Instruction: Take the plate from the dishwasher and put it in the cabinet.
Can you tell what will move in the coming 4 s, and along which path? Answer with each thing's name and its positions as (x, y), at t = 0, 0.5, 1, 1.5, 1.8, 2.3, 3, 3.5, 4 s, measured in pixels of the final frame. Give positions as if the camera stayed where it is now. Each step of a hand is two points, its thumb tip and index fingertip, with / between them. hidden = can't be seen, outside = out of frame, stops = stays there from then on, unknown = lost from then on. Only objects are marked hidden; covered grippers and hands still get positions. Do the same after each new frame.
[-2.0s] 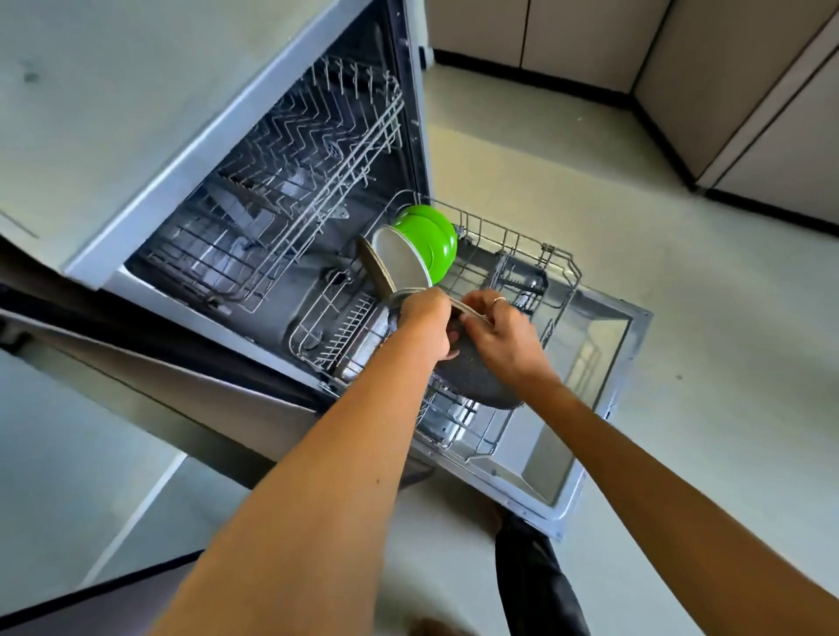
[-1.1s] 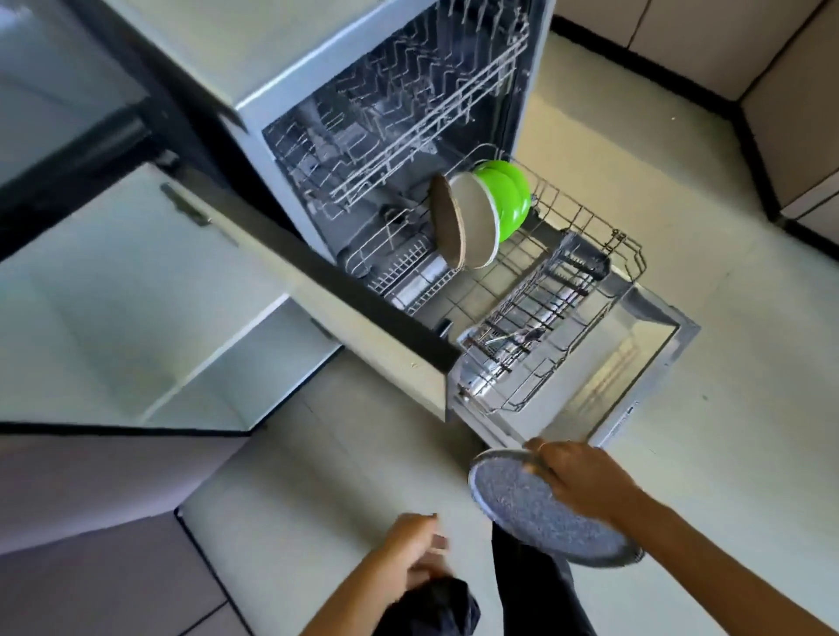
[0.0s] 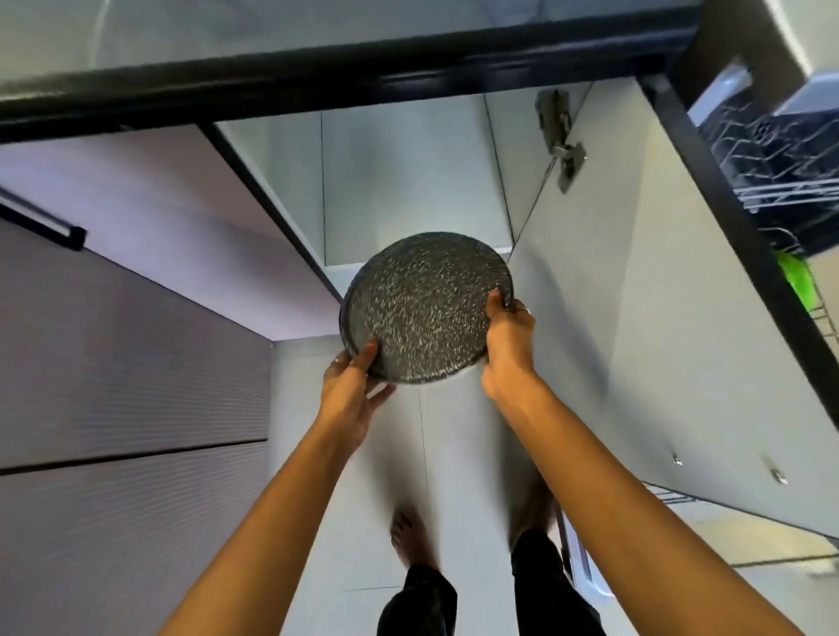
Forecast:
dark grey speckled plate: (426, 307) (426, 237) (419, 189) stops
pair of tan speckled plates: (731, 294) (731, 294) (731, 294) (731, 294) (731, 294) (731, 294) (751, 290) (745, 295) outside
left hand: (375, 347)/(374, 344) (395, 255)/(392, 261) (442, 321)/(451, 322) (581, 550)/(581, 538) (730, 569)/(719, 551) (791, 451)/(757, 420) (752, 288)/(727, 272) (732, 297)/(712, 293) outside
right hand: (490, 294)/(482, 294) (461, 250)/(455, 259) (462, 312)/(453, 306) (571, 533)/(561, 527) (692, 541)/(677, 529) (759, 448)/(738, 437) (752, 330)/(753, 337) (767, 326)/(756, 326) outside

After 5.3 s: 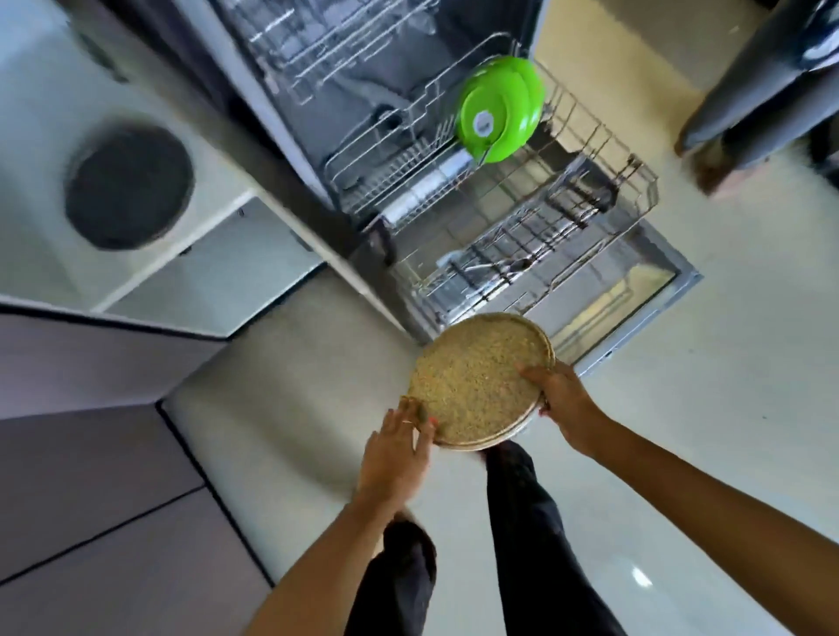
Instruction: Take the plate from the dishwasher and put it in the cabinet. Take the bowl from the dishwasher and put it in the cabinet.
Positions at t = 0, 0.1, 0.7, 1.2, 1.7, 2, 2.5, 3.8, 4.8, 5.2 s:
pair of tan speckled plates: (478, 380) (440, 400) (219, 389) (123, 243) (84, 178) (88, 178) (92, 184) stops
pair of green divided dishes: (499, 109) (499, 109) (499, 109) (499, 109) (499, 109) (499, 109) (499, 109) (499, 109) (499, 109) (508, 91)
left hand: (429, 418)/(415, 397) (379, 434)/(360, 417) (158, 425)/(161, 413) (83, 283)/(80, 275) (88, 232)/(102, 241) (111, 228)/(101, 235) (171, 296)/(155, 291) (569, 222)/(556, 241) (486, 94)/(482, 124) (484, 111)/(478, 139)
right hand: (521, 372)/(517, 366) (480, 390)/(476, 382) (262, 383)/(263, 380) (192, 252)/(206, 248) (131, 174)/(159, 173) (148, 186)/(176, 183) (198, 270)/(213, 277) (597, 263)/(589, 272) (534, 112)/(540, 95) (514, 113)/(525, 112)

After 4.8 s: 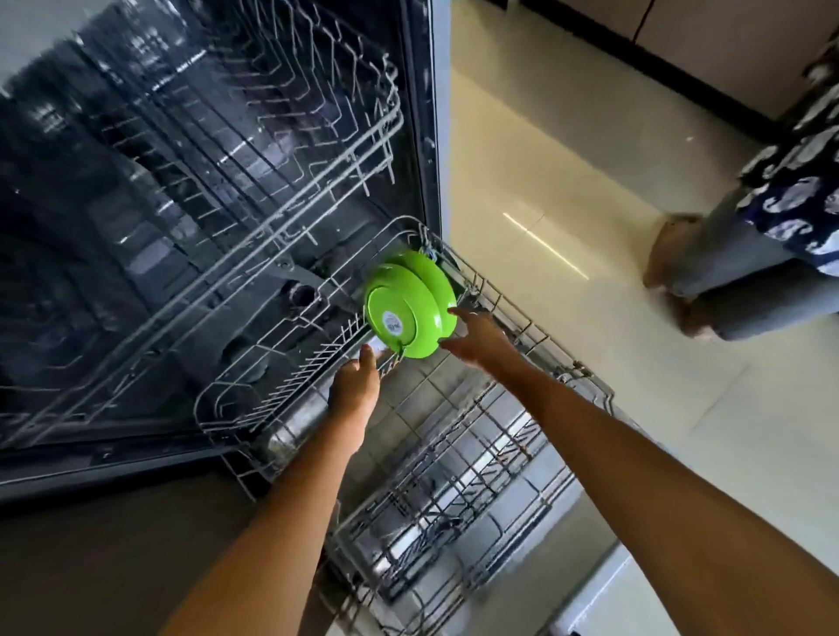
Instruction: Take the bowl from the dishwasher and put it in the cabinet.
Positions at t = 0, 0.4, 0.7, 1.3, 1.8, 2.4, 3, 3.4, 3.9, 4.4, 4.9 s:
pair of green divided dishes: (410, 304) (409, 303) (408, 302) (422, 294) (487, 367) hidden hidden hidden outside outside outside
left hand: (362, 344)/(371, 363) (371, 348)/(375, 368) (368, 365)/(370, 379) (385, 351)/(395, 366) (424, 344)/(434, 371) unknown
right hand: (436, 343)/(446, 309) (419, 328)/(438, 311) (426, 320)/(438, 310) (433, 303)/(433, 296) (506, 427)/(471, 407) unknown

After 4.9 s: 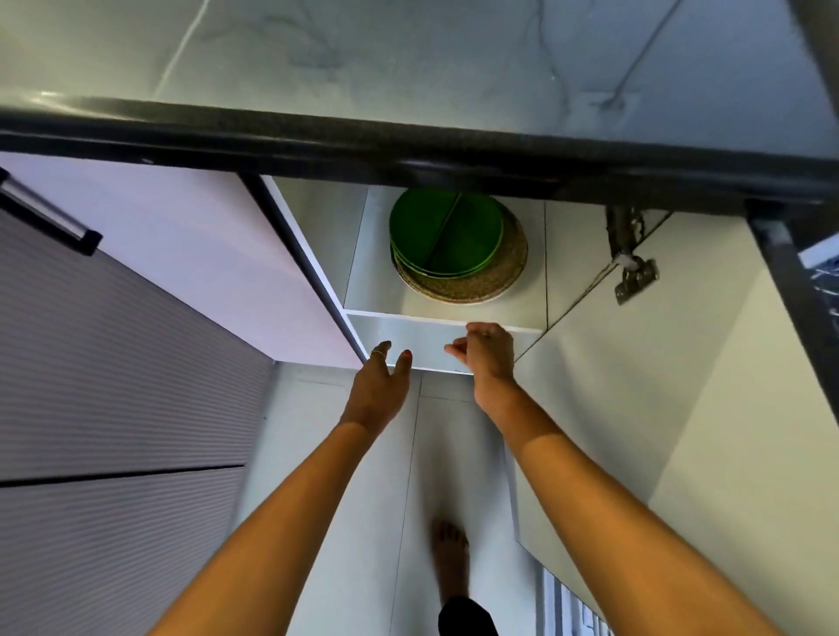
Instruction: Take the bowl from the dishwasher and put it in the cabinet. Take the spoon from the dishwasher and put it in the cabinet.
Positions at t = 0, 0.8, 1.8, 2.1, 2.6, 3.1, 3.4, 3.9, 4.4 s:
steel spoons: hidden hidden hidden hidden hidden hidden hidden (702, 616) (671, 615)
left hand: (410, 349)/(392, 337) outside/(497, 629) outside outside outside/(664, 615) (676, 630)/(666, 599) (688, 631)/(706, 576) (697, 631)/outside (658, 621)/outside
right hand: (466, 340)/(462, 328) outside outside outside (719, 621)/(713, 589) (710, 603)/(706, 585) (741, 612)/(728, 571) outside/(750, 619) outside/(717, 610)

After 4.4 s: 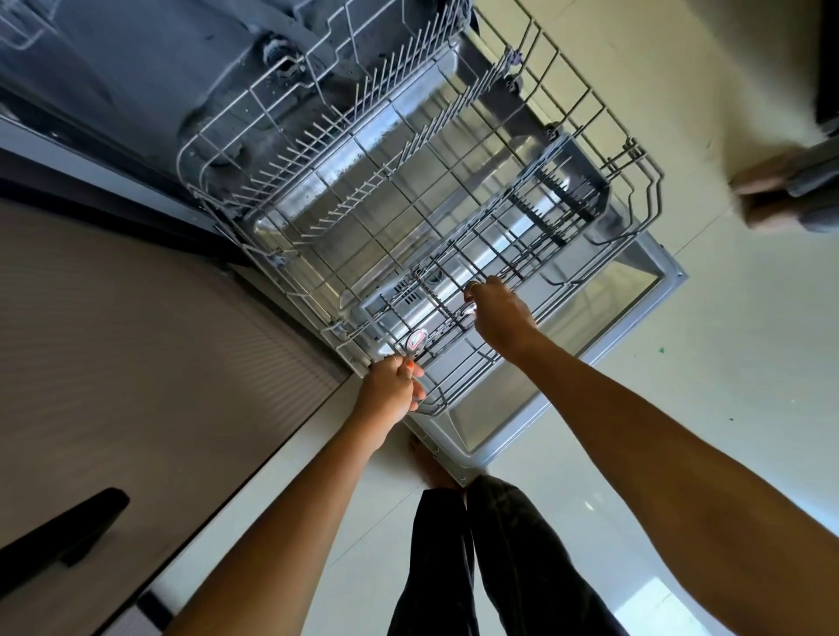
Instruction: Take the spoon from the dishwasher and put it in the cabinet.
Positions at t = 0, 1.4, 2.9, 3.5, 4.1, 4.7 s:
steel spoons: (413, 346) (443, 316) outside outside outside outside
left hand: (404, 362)/(421, 376) (438, 338)/(449, 338) outside outside outside outside
right hand: (482, 308)/(469, 292) (565, 318)/(613, 291) (342, 582)/(329, 604) outside outside outside

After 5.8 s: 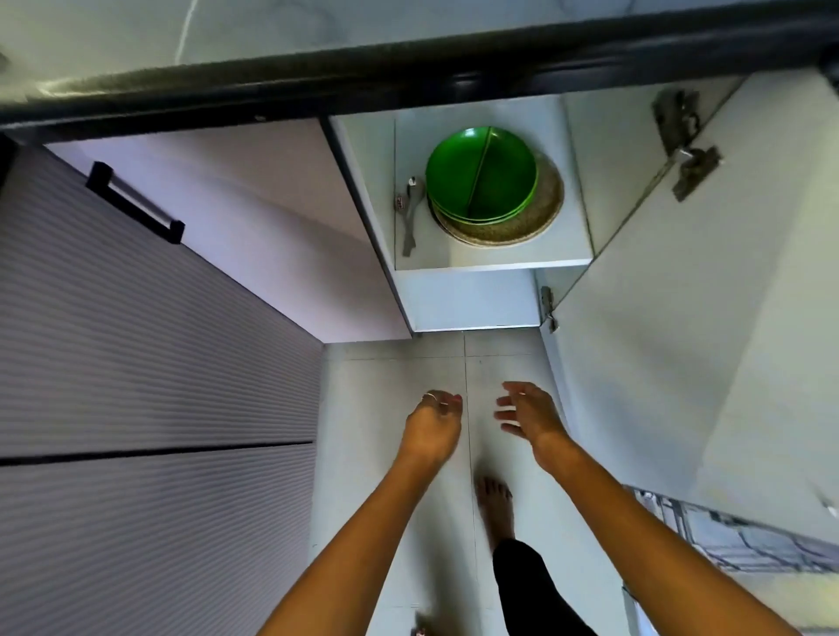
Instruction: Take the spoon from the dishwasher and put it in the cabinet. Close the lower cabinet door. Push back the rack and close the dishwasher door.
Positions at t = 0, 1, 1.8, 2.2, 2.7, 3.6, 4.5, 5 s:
cabinet door with black handle: (708, 315) (710, 297) (540, 263) (512, 255) (517, 250) (458, 239) stops
left hand: (455, 395)/(452, 395) outside (496, 366)/(542, 261) (411, 241)/outside (372, 129)/outside (547, 305)/(668, 228) outside (771, 581)/outside
right hand: (513, 394)/(501, 389) outside/(784, 492) (476, 407)/(466, 390) (400, 301)/(414, 301) (377, 205)/(383, 213) (711, 450)/(699, 451) outside outside

